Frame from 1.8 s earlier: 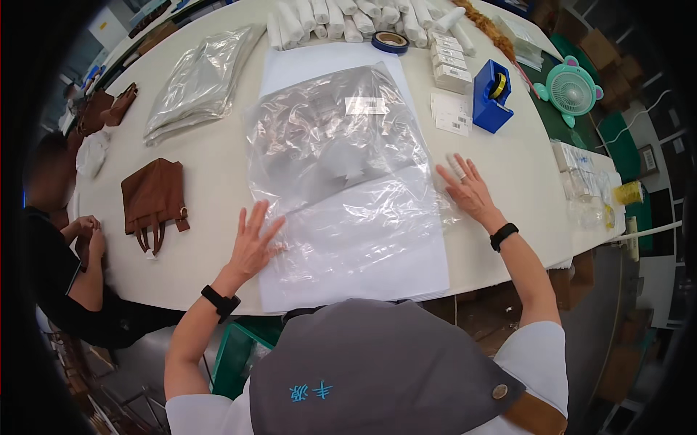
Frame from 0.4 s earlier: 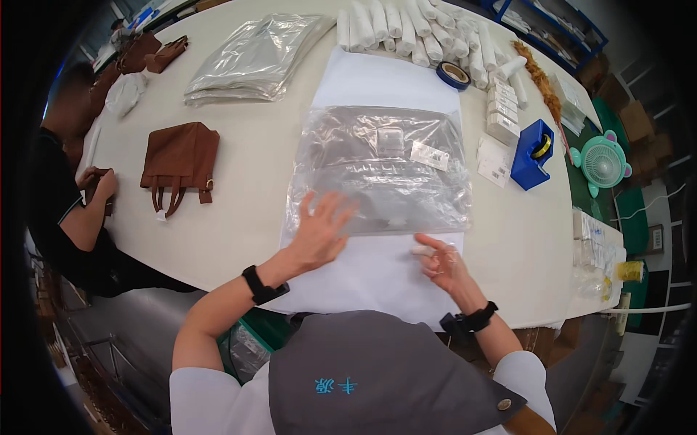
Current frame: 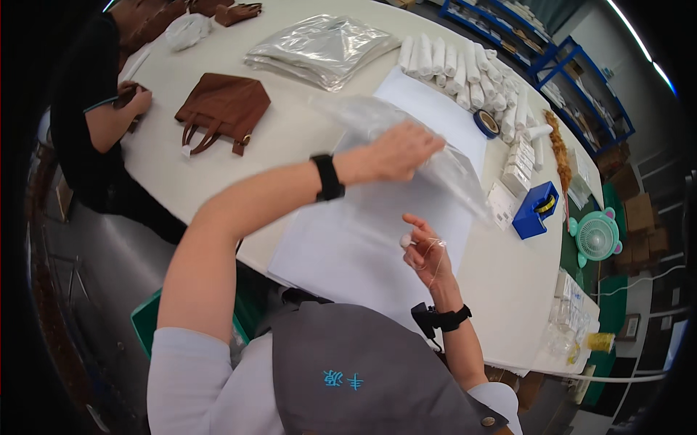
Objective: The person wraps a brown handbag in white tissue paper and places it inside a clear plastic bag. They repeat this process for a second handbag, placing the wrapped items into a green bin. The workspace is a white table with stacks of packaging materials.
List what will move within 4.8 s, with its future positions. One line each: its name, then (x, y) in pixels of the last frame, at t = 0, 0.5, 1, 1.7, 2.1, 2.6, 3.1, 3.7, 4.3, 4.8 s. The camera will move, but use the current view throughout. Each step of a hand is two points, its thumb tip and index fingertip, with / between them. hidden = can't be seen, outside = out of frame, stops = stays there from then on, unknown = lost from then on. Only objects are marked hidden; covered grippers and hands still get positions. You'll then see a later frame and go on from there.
wrapped handbag in labeled plastic bag: (408, 152) (215, 166) (216, 348) (239, 348) (195, 341) (195, 341) (195, 341) hidden hidden hidden
brown handbag: (224, 107) (224, 107) (224, 107) (224, 107) (224, 107) (224, 107) (224, 107) (224, 107) (218, 109) (281, 69)
thin adhesive liner strip: (433, 252) (402, 247) hidden hidden hidden hidden (394, 244) (385, 300) (591, 394) hidden
left hand: (413, 154)/(434, 144) (124, 212)/(125, 201) (187, 393)/(184, 387) (218, 382)/(212, 380) (224, 349)/(222, 346) (397, 391)/(402, 361) outside (328, 210)/(335, 205) (198, 149)/(195, 141) (250, 102)/(245, 103)
right hand: (417, 229)/(407, 220) (375, 236)/(369, 236) (330, 237)/(332, 242) (339, 233)/(342, 238) (339, 232)/(341, 237) (341, 225)/(352, 228) (367, 217)/(345, 230) (366, 266)/(359, 277) (613, 380)/(605, 353) (478, 373)/(472, 363)

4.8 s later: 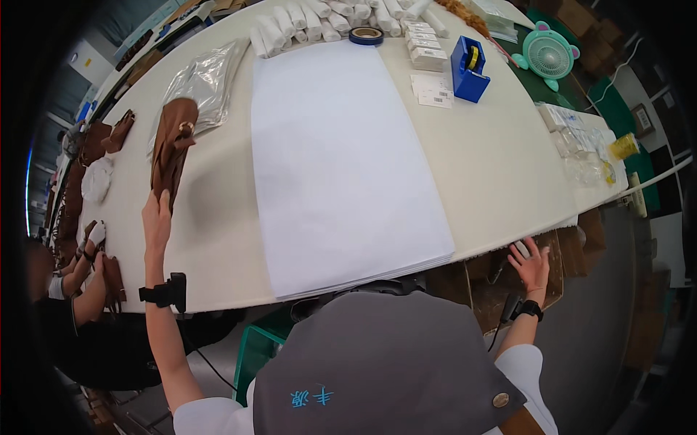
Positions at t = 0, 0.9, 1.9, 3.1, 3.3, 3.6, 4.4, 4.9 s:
brown handbag: (172, 147) (324, 144) (338, 180) (335, 175) (335, 175) (335, 175) (334, 177) (340, 191)
white paper stuffing roll: hidden hidden hidden (263, 29) (276, 26) (323, 119) (323, 133) (331, 144)
left hand: (168, 190)/(167, 192) (246, 181)/(248, 167) (270, 229)/(265, 213) (276, 44)/(261, 33) (256, 52)/(255, 44) (266, 130)/(284, 120) (272, 164)/(285, 146) (291, 163)/(296, 157)
right hand: (530, 251)/(520, 245) (505, 195)/(502, 184) (429, 195)/(435, 180) (413, 107)/(412, 107) (403, 76)/(407, 63) (379, 96)/(374, 95) (383, 128)/(382, 122) (372, 140)/(385, 137)

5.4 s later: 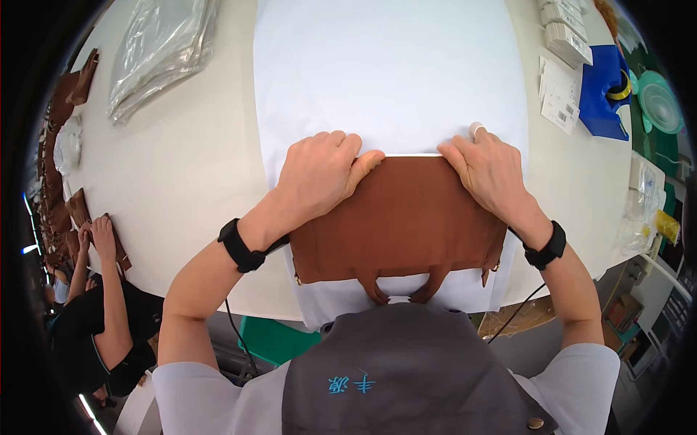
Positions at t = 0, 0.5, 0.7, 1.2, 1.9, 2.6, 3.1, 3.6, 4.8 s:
brown handbag: (397, 220) (397, 211) (403, 149) (405, 148) (401, 133) stops
white tissue paper sheet: (392, 120) (392, 120) (392, 120) (392, 120) (392, 120) (392, 120) (373, 36) (368, 36) (375, 36)
left hand: (373, 156)/(343, 160) (375, 134)/(342, 146) (371, 72)/(337, 97) (385, 119)/(392, 71) (401, 145)/(399, 86) unknown
right hand: (441, 147)/(468, 155) (457, 120)/(476, 120) (456, 64)/(474, 63) (453, 57)/(463, 60) (463, 59)/(473, 33) (513, 35)/(506, 38) outside outside outside

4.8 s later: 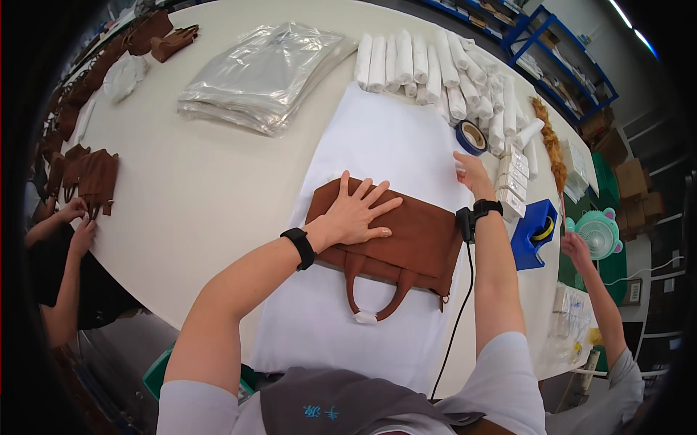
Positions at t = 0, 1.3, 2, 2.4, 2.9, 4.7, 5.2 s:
white tissue paper sheet: (392, 179) (392, 233) (377, 249) (372, 250) (378, 257) (370, 317) (369, 260)
left hand: (388, 233)/(398, 200) (385, 225)/(394, 198) (354, 217)/(366, 190) (302, 175)/(301, 143) (358, 284)/(379, 262) (354, 286)/(375, 254) (348, 288)/(369, 266)
right hand: (448, 149)/(451, 154) (408, 305)/(429, 254) (429, 311)/(421, 287) (428, 308)/(418, 285) (450, 259)/(458, 262) (401, 340)/(418, 317) (407, 264)/(413, 264)

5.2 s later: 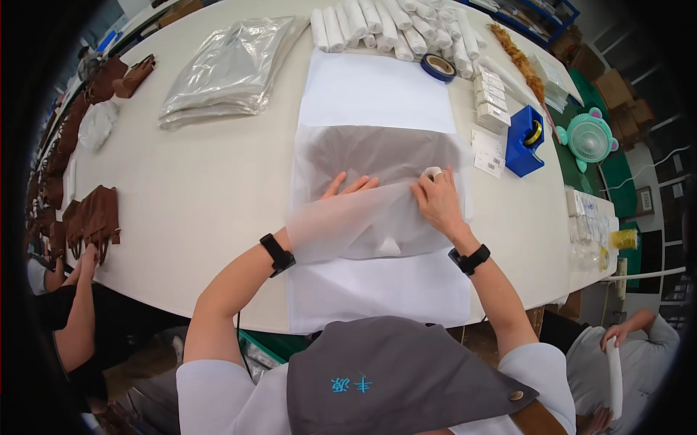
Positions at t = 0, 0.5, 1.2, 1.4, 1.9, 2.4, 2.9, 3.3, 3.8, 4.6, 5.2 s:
brown handbag: (379, 174) (379, 174) (379, 174) (379, 174) (379, 174) (379, 174) (379, 174) (379, 174) (379, 174) (386, 174) (386, 218)
white tissue paper sheet: (379, 196) (378, 194) (382, 191) (383, 192) (384, 189) (382, 193) (382, 193) (382, 193) (384, 190) (386, 185) (386, 233)
piece of clear tape: hidden hidden hidden hidden hidden (532, 152) (495, 166) (389, 184) (393, 180) (391, 179) (403, 222)
left hand: (365, 222)/(379, 195) (279, 212)/(276, 202) unknown
right hand: (414, 186)/(420, 186) (414, 183)/(417, 182) (451, 242)/(462, 236) (470, 227)/(465, 235) (438, 205)/(442, 185) (534, 151)/(530, 152) (502, 159)/(499, 163) (400, 179)/(397, 175) (402, 145)/(407, 135) (393, 233)/(391, 238) (427, 258)/(433, 227)

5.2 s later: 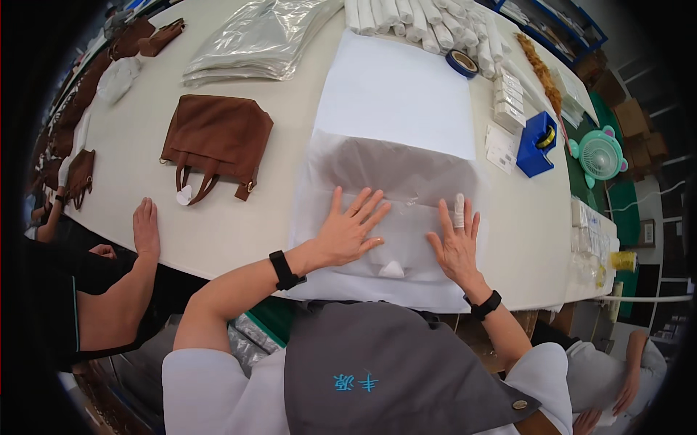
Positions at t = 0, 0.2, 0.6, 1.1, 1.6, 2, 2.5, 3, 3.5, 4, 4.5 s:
clear plastic bag: (261, 35) (261, 35) (260, 30) (268, 31) (292, 15) (328, 43) (421, 46) (404, 68) (402, 75) (406, 85) (416, 98)
left hand: (377, 237)/(384, 202) (338, 219)/(329, 183) (272, 59)/(268, 58) (266, 40)/(264, 38) (344, 23)/(344, 21) (379, 73)/(380, 66) (325, 24)/(326, 26) (332, 90)/(330, 102) (324, 92)/(331, 86) (349, 106)/(341, 138) (323, 165)/(321, 167)
right hand: (431, 238)/(441, 208) (469, 224)/(480, 204) (517, 213)/(502, 221) (516, 218)/(505, 228) (455, 58)/(451, 62) (398, 70)/(393, 83) (537, 58)/(525, 61) (489, 117)/(484, 125) (482, 136)/(481, 134) (478, 136)/(481, 161) (470, 173)/(483, 193)

